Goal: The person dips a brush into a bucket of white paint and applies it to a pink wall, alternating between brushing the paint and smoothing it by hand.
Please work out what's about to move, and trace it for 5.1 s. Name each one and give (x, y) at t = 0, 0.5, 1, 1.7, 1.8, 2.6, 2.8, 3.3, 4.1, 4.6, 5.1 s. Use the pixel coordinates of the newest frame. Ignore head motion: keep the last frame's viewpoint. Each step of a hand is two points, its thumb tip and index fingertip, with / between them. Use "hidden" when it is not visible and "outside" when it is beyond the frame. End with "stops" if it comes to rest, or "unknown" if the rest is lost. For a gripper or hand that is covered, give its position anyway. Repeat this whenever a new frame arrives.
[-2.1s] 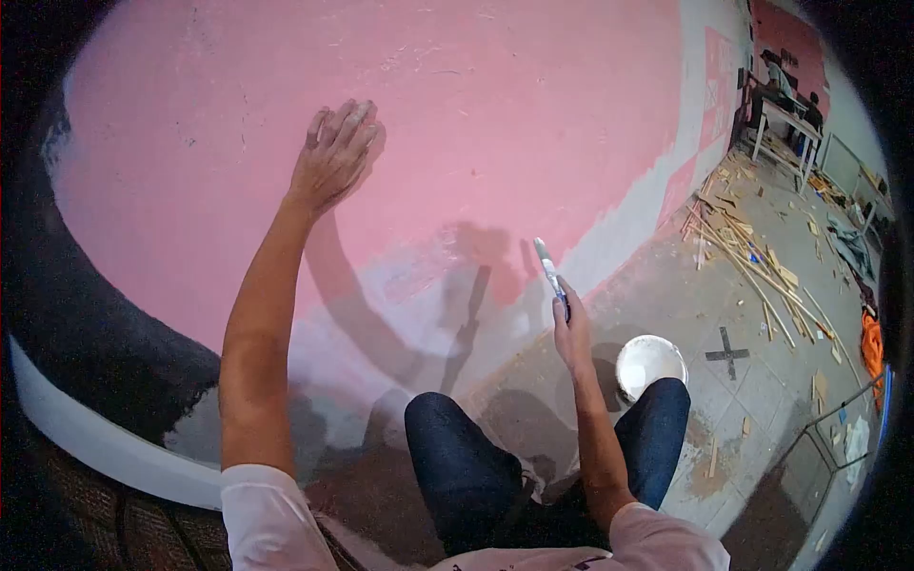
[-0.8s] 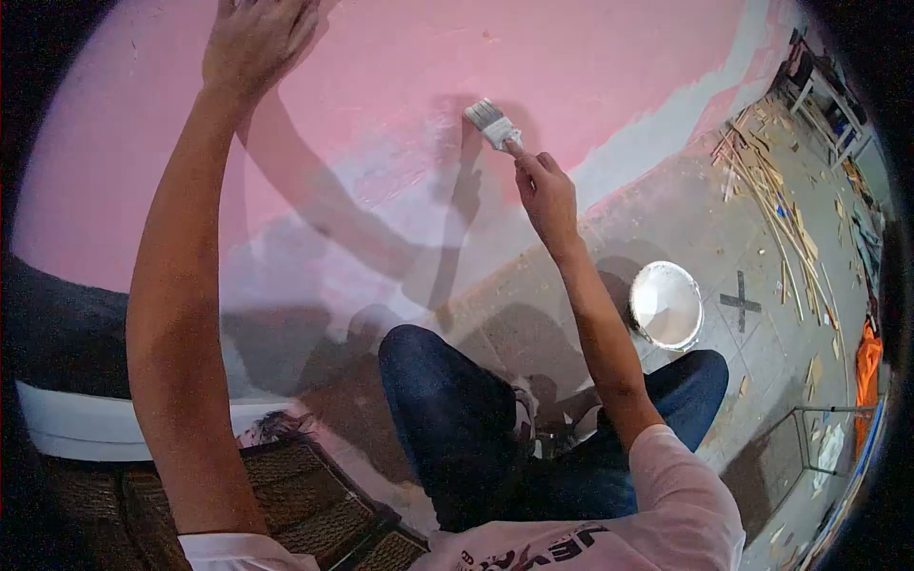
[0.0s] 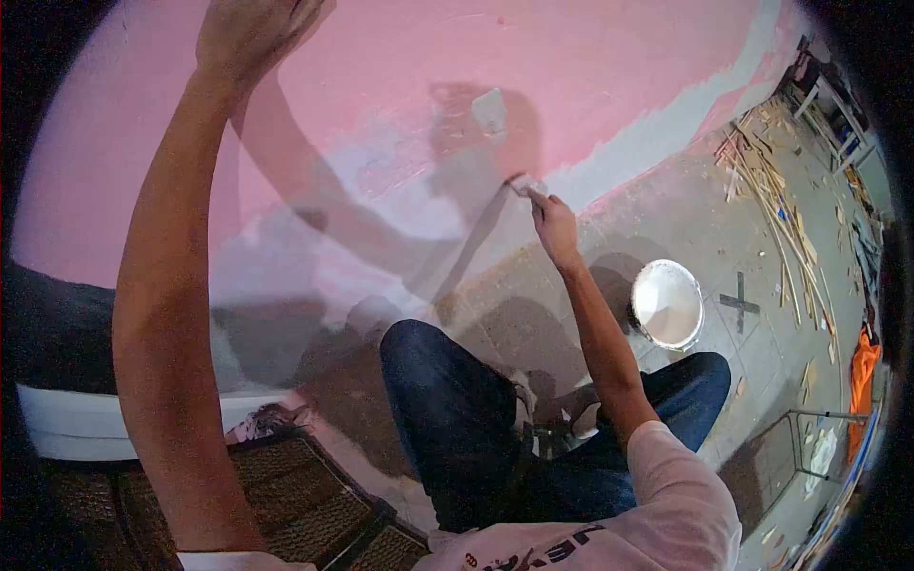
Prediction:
paintbrush: (531, 190) (522, 147) (524, 158) (523, 194) (518, 173) (523, 203) (534, 216) (534, 222) (526, 167) (507, 104) (509, 194)
right hand: (538, 206)/(532, 193) (540, 187)/(535, 167) (538, 185)/(531, 164) (530, 204)/(527, 197) (534, 191)/(530, 179) (526, 212)/(522, 204) (541, 227)/(538, 216) (541, 229)/(537, 216) (540, 192)/(529, 169) (527, 134)/(516, 112) (526, 205)/(525, 200)

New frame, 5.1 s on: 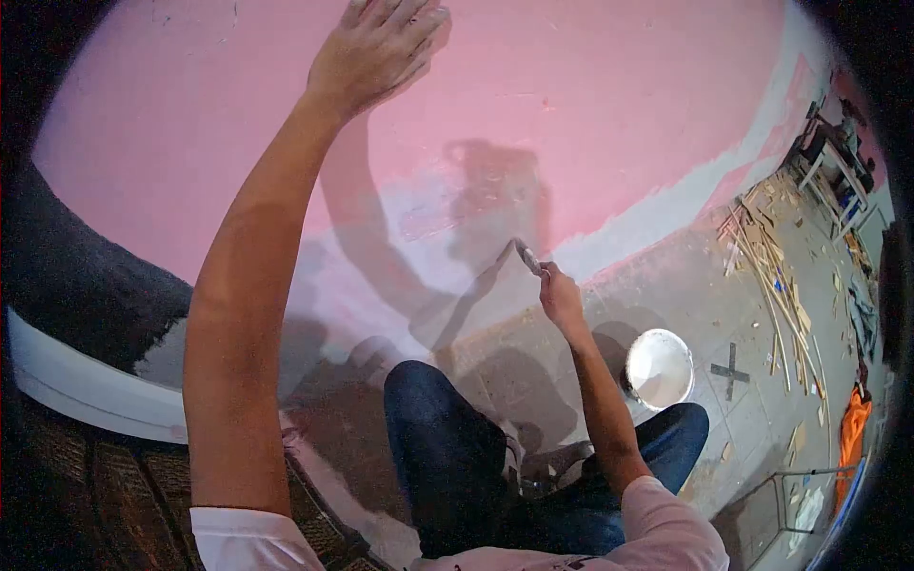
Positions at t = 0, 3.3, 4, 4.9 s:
paintbrush: (531, 261) hidden (479, 173) (475, 243)

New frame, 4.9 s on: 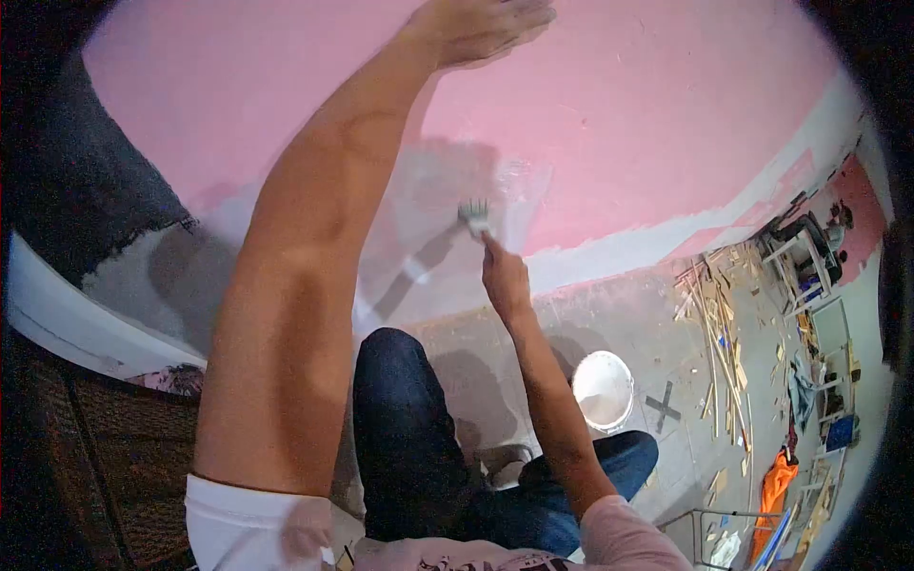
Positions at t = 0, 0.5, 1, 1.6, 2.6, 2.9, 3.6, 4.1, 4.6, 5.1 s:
paintbrush: (478, 227) (522, 160) (580, 288) (657, 389) (644, 422) (640, 407) (651, 415) (659, 420) (674, 405) (670, 377)
left hand: (529, 34)/(547, 12) (525, 32)/(550, 7) (524, 39)/(558, 9) (568, 27)/(592, 13) (312, 534)/(306, 527) (333, 491)/(326, 483) (360, 501)/(355, 493) (362, 489)/(359, 481) (391, 487)/(383, 481) (405, 468)/(395, 462)
right hand: (489, 252)/(486, 242) (524, 201)/(524, 175) (591, 309)/(588, 294) (662, 395)/(666, 379) (657, 423)/(655, 411) (654, 401)/(649, 400) (665, 407)/(662, 411) (668, 416)/(665, 417) (685, 408)/(679, 410) (678, 376)/(673, 379)

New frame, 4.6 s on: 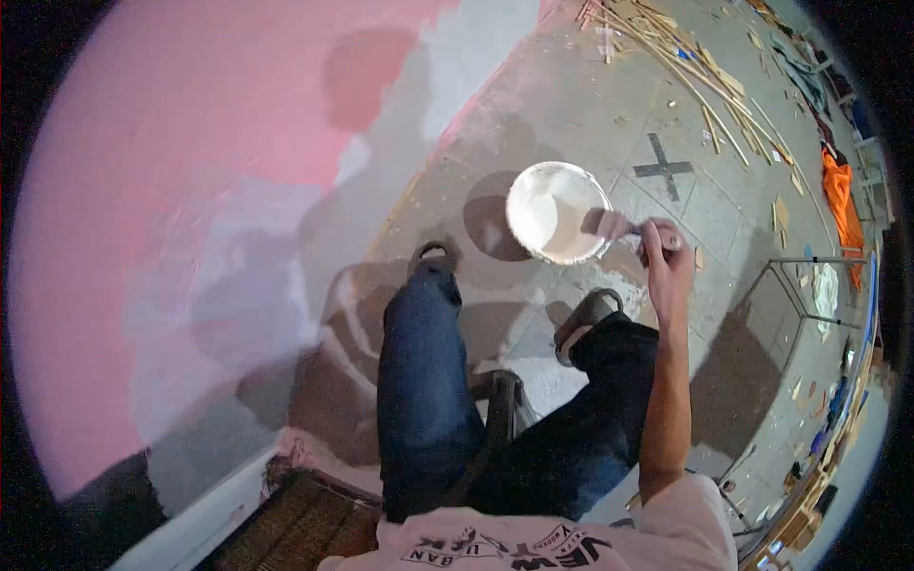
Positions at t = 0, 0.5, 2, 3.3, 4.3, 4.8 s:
paintbrush: (626, 227) (609, 166) (593, 234) (539, 199) (566, 195) (564, 246)
left hand: (410, 463)/(407, 457) (403, 445)/(399, 440) (249, 453)/(251, 425) (448, 117)/(457, 114) (457, 117)/(466, 117) (470, 117)/(477, 116)
right hand: (648, 225)/(640, 229) (620, 159)/(618, 164) (594, 218)/(597, 214) (543, 194)/(546, 192) (588, 179)/(589, 192) (576, 256)/(580, 251)

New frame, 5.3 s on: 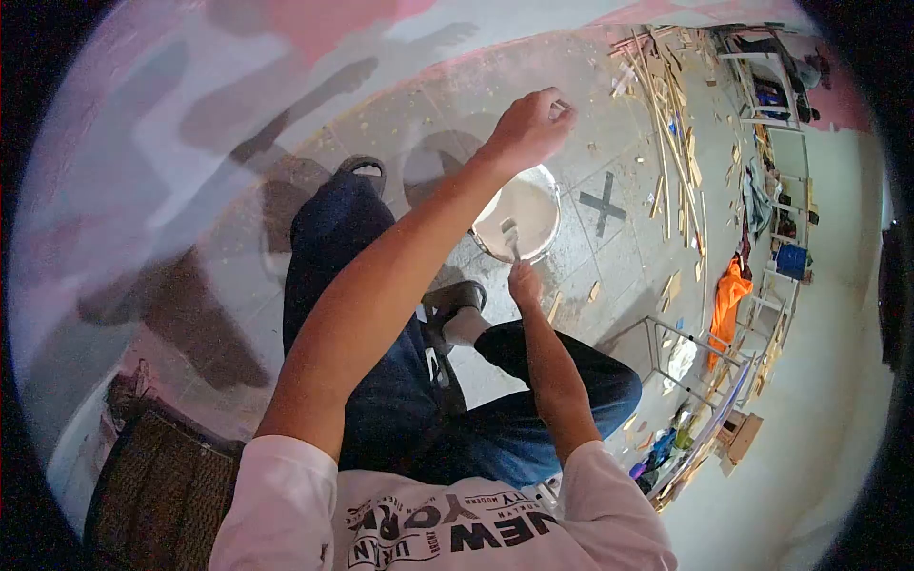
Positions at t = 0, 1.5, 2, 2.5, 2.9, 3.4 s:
paintbrush: (513, 241) (515, 232) (515, 240) (530, 229) (527, 180) (316, 87)
left hand: (573, 114)/(566, 112) (568, 99)/(558, 94) (541, 101)/(547, 73) unknown
right hand: (514, 260)/(518, 269) (513, 257)/(516, 260) (519, 253)/(514, 248) (517, 238)/(512, 236) (525, 208)/(508, 215) (405, 190)/(409, 100)

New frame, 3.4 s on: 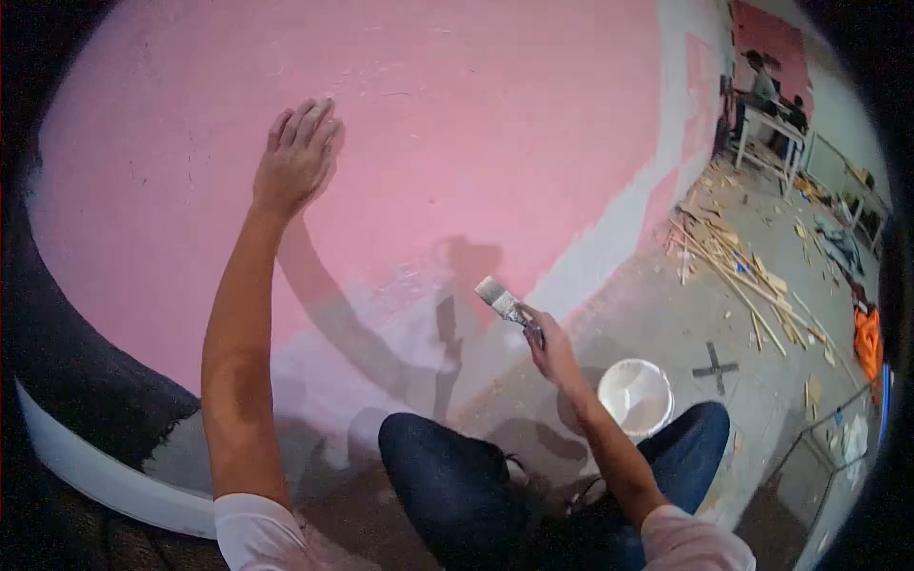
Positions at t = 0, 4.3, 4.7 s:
paintbrush: (508, 307) hidden (494, 337)

